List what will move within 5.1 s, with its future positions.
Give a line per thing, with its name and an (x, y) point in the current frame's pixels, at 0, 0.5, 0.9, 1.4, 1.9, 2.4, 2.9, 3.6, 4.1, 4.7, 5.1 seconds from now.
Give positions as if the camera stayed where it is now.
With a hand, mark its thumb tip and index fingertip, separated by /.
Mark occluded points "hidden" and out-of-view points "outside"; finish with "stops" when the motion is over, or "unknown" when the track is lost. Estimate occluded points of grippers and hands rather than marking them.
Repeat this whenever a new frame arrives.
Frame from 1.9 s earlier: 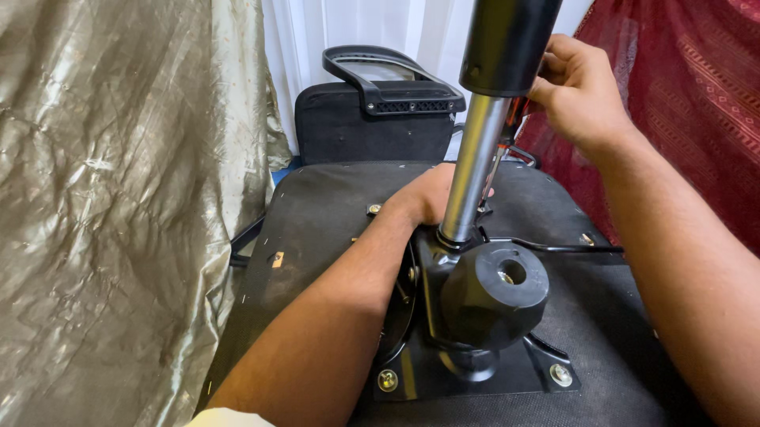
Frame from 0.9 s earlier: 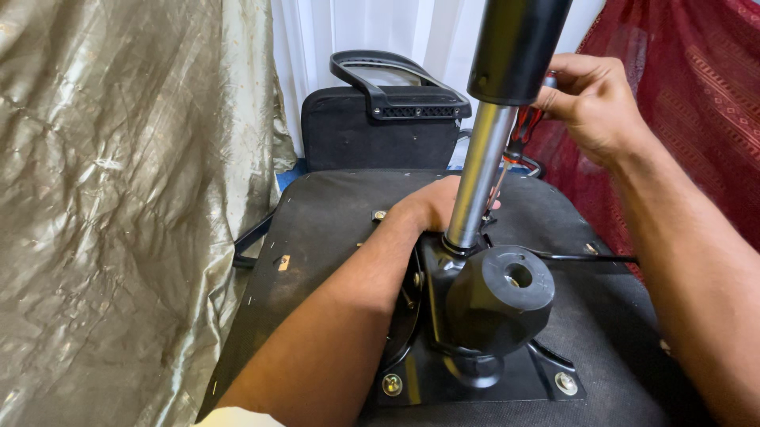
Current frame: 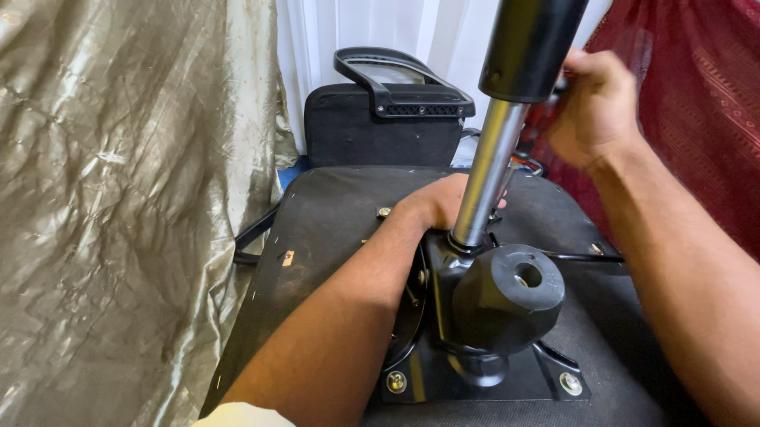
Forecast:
left hand: (493, 214)/(502, 200) (503, 213)/(511, 202) (505, 208)/(518, 193) (516, 191)/(518, 181) (505, 193)/(502, 171) (506, 172)/(511, 179) (505, 189)/(507, 184) (507, 176)/(514, 170) (507, 195)/(502, 178) (508, 185)/(511, 169) (507, 193)/(502, 173)
right hand: (573, 54)/(559, 78) (526, 81)/(520, 79) (537, 79)/(529, 75) (546, 75)/(528, 74) (532, 77)/(520, 69) (550, 75)/(532, 62) (537, 73)/(535, 65) (566, 66)/(550, 65) (554, 70)/(539, 71) (587, 64)/(552, 59) (556, 69)/(540, 65)

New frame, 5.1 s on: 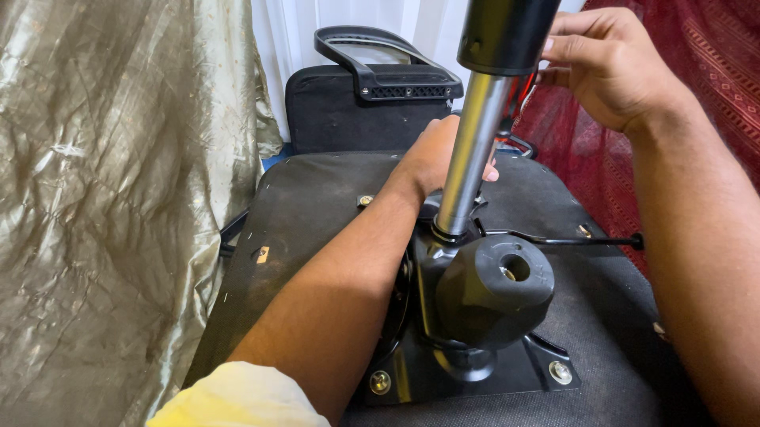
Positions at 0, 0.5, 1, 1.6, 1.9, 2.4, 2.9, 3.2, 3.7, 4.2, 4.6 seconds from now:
left hand: (496, 180)/(490, 159) (493, 183)/(492, 169) (495, 185)/(495, 165) (488, 189)/(486, 167) (497, 186)/(501, 161) (494, 189)/(491, 170) (497, 181)/(508, 154) (492, 177)/(498, 174) (490, 190)/(490, 168) (489, 189)/(490, 175) (486, 197)/(484, 175)
right hand: (546, 45)/(529, 41) (553, 39)/(530, 37) (555, 39)/(532, 34) (550, 42)/(527, 34) (557, 35)/(532, 35) (540, 51)/(525, 39) (542, 53)/(527, 12) (542, 46)/(523, 32) (538, 55)/(520, 37) (550, 41)/(531, 36) (532, 60)/(523, 39)

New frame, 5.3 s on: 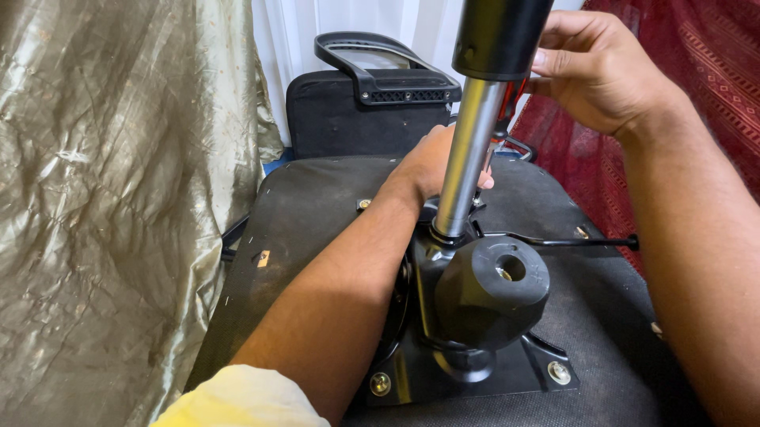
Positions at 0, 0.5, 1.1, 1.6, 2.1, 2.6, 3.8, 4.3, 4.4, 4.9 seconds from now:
red and black screwdriver: (505, 117) (506, 119) (508, 117) (458, 117) (409, 117) (380, 129) (375, 127) stops
left hand: (489, 186)/(486, 169) (490, 196)/(494, 180) (487, 194)/(481, 175) (462, 159)/(467, 151) (376, 188)/(379, 180) (371, 202)/(372, 193) (351, 190)/(370, 181) (362, 210)/(371, 191) (366, 211)/(380, 191) (368, 207)/(373, 173)
right hand: (533, 58)/(520, 38) (538, 52)/(525, 32) (521, 59)/(508, 29) (514, 55)/(504, 19) (427, 79)/(419, 26) (378, 93)/(362, 43) (369, 85)/(361, 37) (363, 96)/(346, 39) (354, 98)/(344, 45) (381, 81)/(348, 42)

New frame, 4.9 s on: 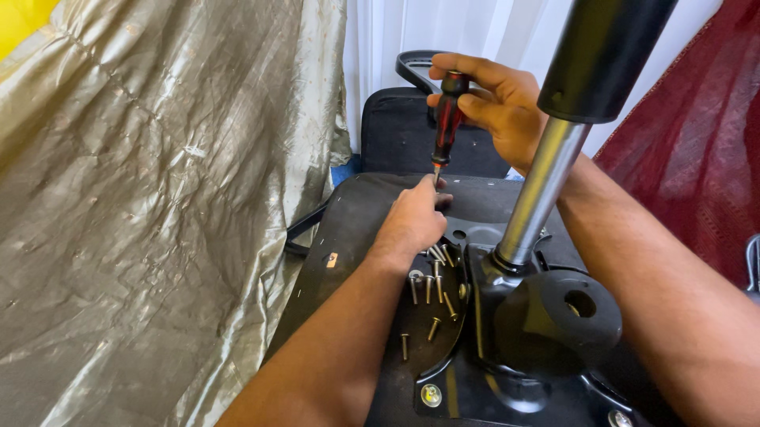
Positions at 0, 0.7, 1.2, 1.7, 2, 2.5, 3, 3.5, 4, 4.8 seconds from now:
left hand: (431, 216)/(438, 184) (435, 223)/(425, 163) (435, 224)/(432, 177) (432, 224)/(434, 178) (435, 223)/(439, 183) (431, 215)/(441, 193) (431, 215)/(443, 195) stops
right hand: (464, 101)/(439, 64) (462, 106)/(446, 65) (432, 112)/(439, 70) (441, 110)/(433, 63) (431, 114)/(440, 69) (453, 116)/(436, 60) (441, 111)/(435, 63) (441, 114)/(435, 68) (457, 122)/(440, 64) (449, 113)/(435, 58)

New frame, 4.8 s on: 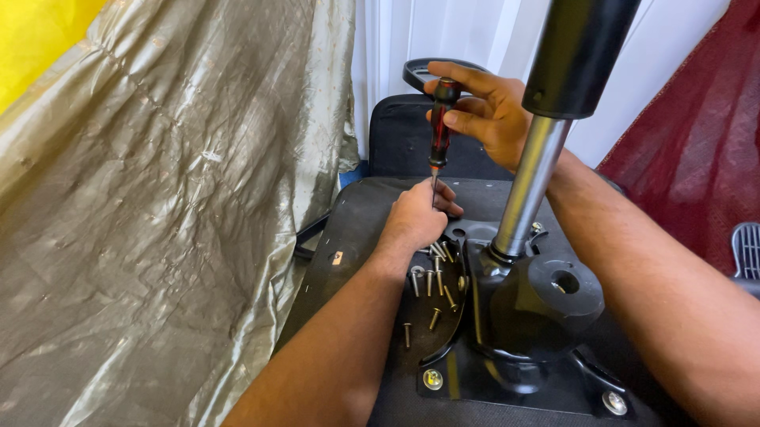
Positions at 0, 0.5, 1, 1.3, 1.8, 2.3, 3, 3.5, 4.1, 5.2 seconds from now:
red and black screwdriver: (439, 142) (446, 144) (448, 143) (447, 142) (447, 142) (448, 143) (452, 144) (455, 145) (448, 144) (457, 145)
left hand: (435, 215)/(449, 199) (436, 218)/(445, 194) (438, 217)/(445, 194) (437, 216)/(444, 192) (438, 215)/(450, 181) (437, 214)/(450, 186) stops
right hand: (450, 117)/(436, 66) (441, 115)/(440, 75) (442, 116)/(441, 78) (451, 105)/(440, 71) (445, 114)/(439, 74) (453, 110)/(440, 72) (475, 88)/(442, 74) (452, 98)/(447, 85) (461, 96)/(442, 78) (446, 102)/(447, 87)

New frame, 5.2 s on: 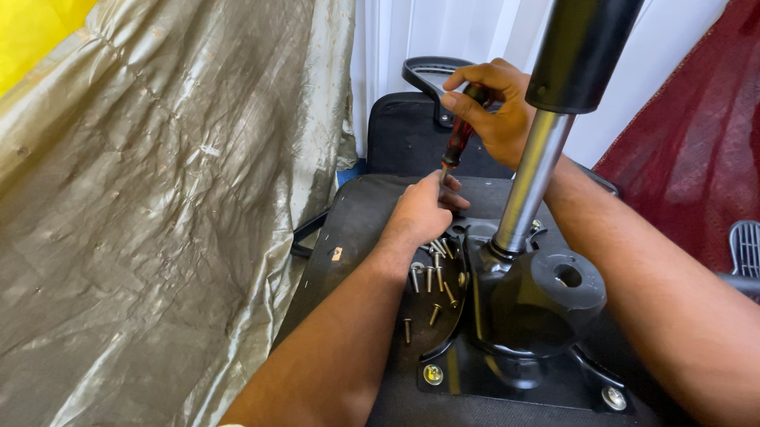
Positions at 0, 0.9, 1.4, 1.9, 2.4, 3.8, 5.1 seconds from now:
left hand: (437, 211)/(453, 188) (440, 212)/(448, 171) (437, 211)/(447, 173) (437, 206)/(444, 171) (438, 209)/(444, 173) (437, 208)/(447, 180) (438, 209)/(449, 181)
right hand: (446, 98)/(448, 83) (439, 110)/(437, 76) (449, 107)/(438, 72) (458, 101)/(442, 63) (439, 114)/(443, 73) (462, 122)/(455, 65) (447, 112)/(449, 77)

